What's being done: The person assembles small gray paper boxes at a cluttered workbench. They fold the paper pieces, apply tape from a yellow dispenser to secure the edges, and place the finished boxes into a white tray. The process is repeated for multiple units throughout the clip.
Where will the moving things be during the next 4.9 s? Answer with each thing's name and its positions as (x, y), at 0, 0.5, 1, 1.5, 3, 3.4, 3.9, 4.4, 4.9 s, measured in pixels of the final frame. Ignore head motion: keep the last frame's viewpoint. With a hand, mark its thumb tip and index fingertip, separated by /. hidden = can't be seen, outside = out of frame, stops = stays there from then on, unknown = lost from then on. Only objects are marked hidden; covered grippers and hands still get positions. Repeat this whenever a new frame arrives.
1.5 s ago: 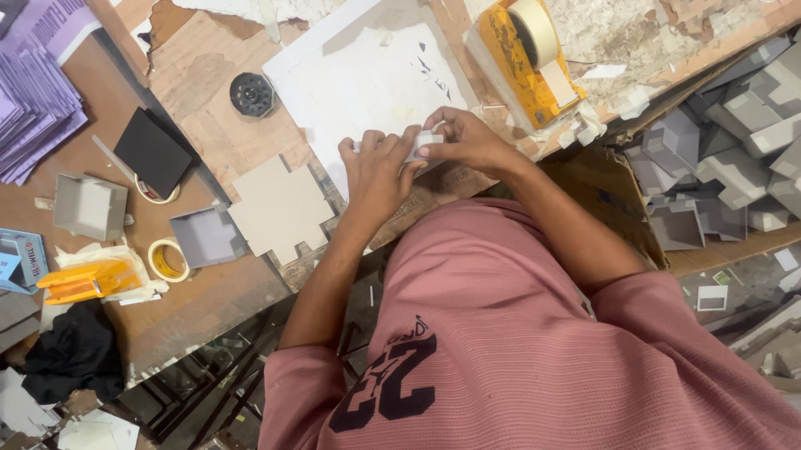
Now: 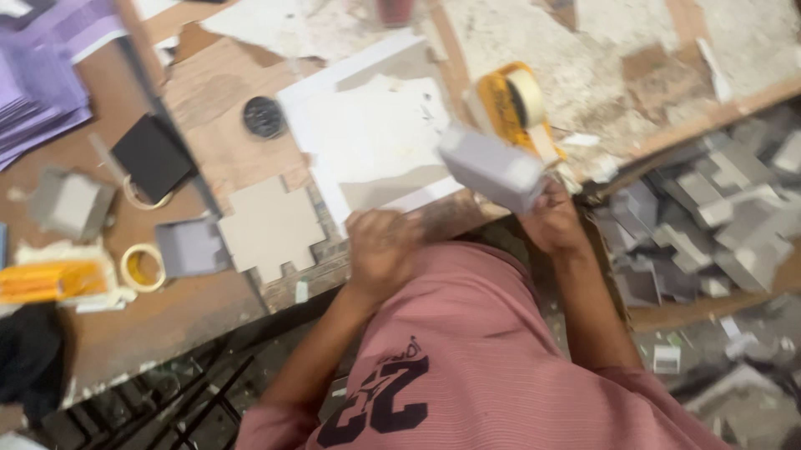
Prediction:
folded gray paper box: (492, 167) outside outside outside outside outside outside outside hidden
gray notched cardboard box blank: (272, 228) (272, 228) (272, 228) (272, 228) (355, 169) (380, 182) (430, 145) (452, 126) (447, 137)
left hand: (415, 238)/(411, 215) (368, 336)/(370, 332) (366, 350)/(370, 346) (375, 376)/(379, 370) (343, 256)/(341, 253) (290, 197)/(313, 183) (401, 150)/(387, 131) (420, 140)/(419, 110) (419, 141)/(423, 119)
right hand: (542, 201)/(529, 184) (786, 212)/(797, 207) (546, 201)/(566, 166) (593, 166)/(607, 148) (382, 196)/(350, 135) (426, 203)/(391, 144) (477, 118)/(456, 86) (479, 115)/(488, 85) (483, 124)/(479, 102)

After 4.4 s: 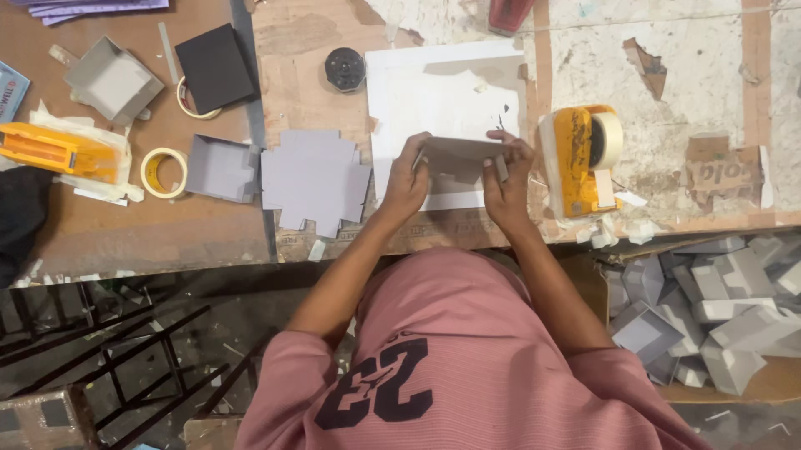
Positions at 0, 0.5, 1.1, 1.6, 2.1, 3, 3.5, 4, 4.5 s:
left hand: (423, 161)/(432, 133) (422, 162)/(433, 144) (481, 185)/(485, 149) (480, 182)/(489, 148) (483, 180)/(489, 147) (482, 178)/(488, 146) stops
right hand: (486, 160)/(504, 137) (487, 168)/(490, 149) (469, 169)/(489, 153) (471, 173)/(485, 148) (489, 201)/(505, 164) (612, 197)/(621, 193) (600, 212)/(628, 221) (598, 220)/(626, 220) (602, 213)/(615, 204)

